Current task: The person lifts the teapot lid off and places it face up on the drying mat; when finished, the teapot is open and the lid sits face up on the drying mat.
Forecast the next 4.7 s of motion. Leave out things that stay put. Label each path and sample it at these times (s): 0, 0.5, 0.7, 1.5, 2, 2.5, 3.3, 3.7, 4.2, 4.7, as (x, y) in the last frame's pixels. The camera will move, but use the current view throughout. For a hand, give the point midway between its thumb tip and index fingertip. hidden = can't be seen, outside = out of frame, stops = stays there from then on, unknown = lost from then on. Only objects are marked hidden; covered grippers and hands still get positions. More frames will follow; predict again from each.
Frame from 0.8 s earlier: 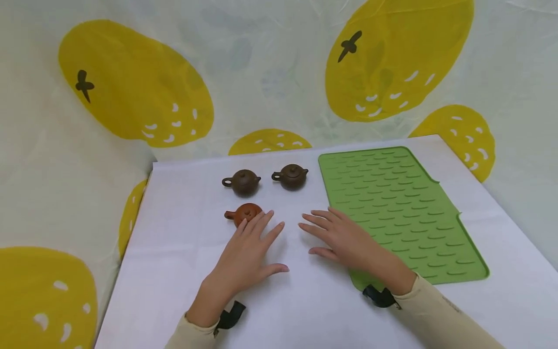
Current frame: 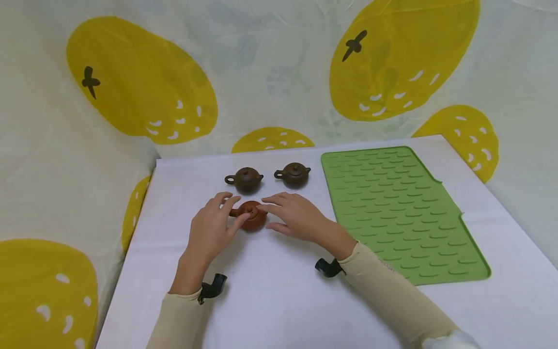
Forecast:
reddish clay teapot lid: (252, 209) (252, 209) (249, 209) (249, 209) (250, 206) (267, 203) (341, 227) (364, 237) (366, 250) (364, 247)
right hand: (268, 218) (253, 224) (254, 224) (254, 223) (255, 218) (272, 213) (344, 229) (368, 239) (368, 252) (367, 243)

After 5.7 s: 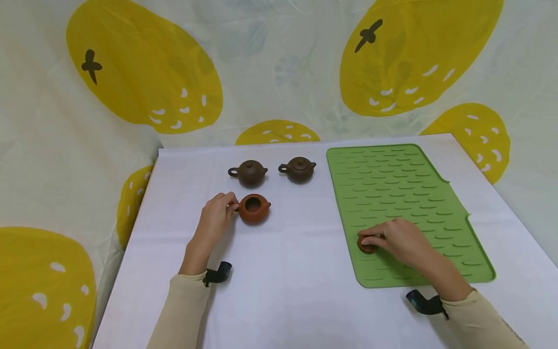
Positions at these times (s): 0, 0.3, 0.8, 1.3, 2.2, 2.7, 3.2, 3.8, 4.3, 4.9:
left hand: (243, 207) (243, 207) (243, 207) (242, 206) (242, 206) (241, 206) (241, 206) (265, 181) (283, 162) (290, 160)
right hand: (368, 240) (368, 240) (375, 239) (374, 238) (361, 224) (340, 199) (322, 180) (310, 172) (308, 168) (306, 169)

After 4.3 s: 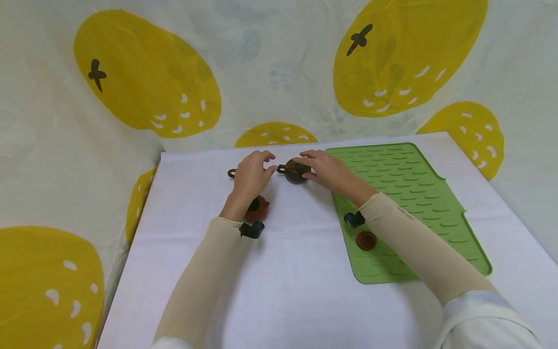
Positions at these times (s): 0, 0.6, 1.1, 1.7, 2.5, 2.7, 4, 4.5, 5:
small dark brown teapot lid: (296, 164) (296, 164) (297, 164) (297, 164) (298, 164) (298, 164) (299, 162) (306, 161) (325, 165)
right hand: (305, 168) (304, 169) (304, 173) (303, 171) (304, 170) (304, 170) (304, 167) (310, 165) (331, 168)

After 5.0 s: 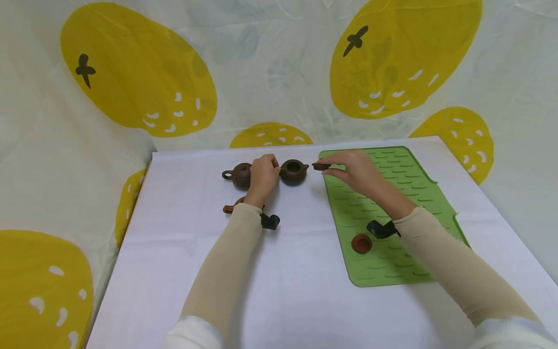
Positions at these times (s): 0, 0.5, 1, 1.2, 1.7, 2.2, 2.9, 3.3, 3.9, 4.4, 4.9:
small dark brown teapot lid: (321, 166) (341, 191) (348, 208) stops
right hand: (326, 169) (348, 192) (357, 208) (356, 212) (353, 212) (354, 211) (353, 209) (353, 209) (354, 206) stops

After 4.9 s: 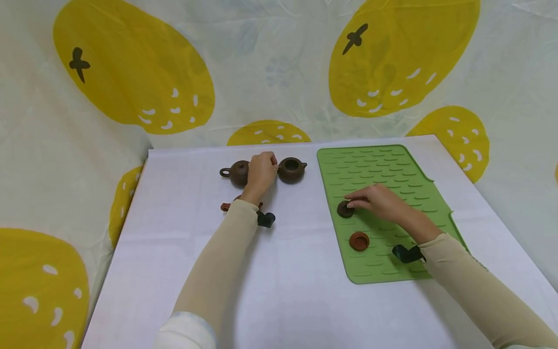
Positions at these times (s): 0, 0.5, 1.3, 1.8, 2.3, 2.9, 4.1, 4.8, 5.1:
left hand: (282, 166) (281, 162) (253, 157) (233, 162) (229, 165) stops
right hand: (354, 203) (352, 195) (312, 177) (266, 172) (249, 174) (246, 177) unknown

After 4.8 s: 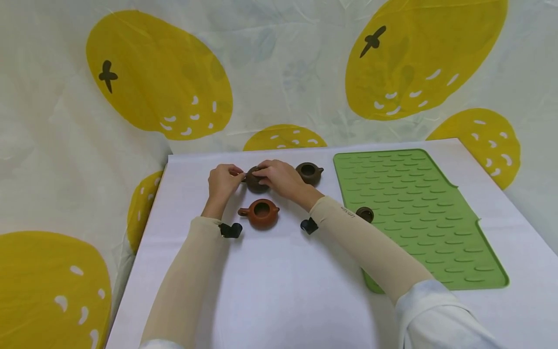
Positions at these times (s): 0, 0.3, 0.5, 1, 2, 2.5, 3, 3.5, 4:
domed dark brown teapot lid: hidden (257, 173) (257, 171) (258, 168) (286, 143) (328, 149) (350, 171) (358, 190) (357, 192)

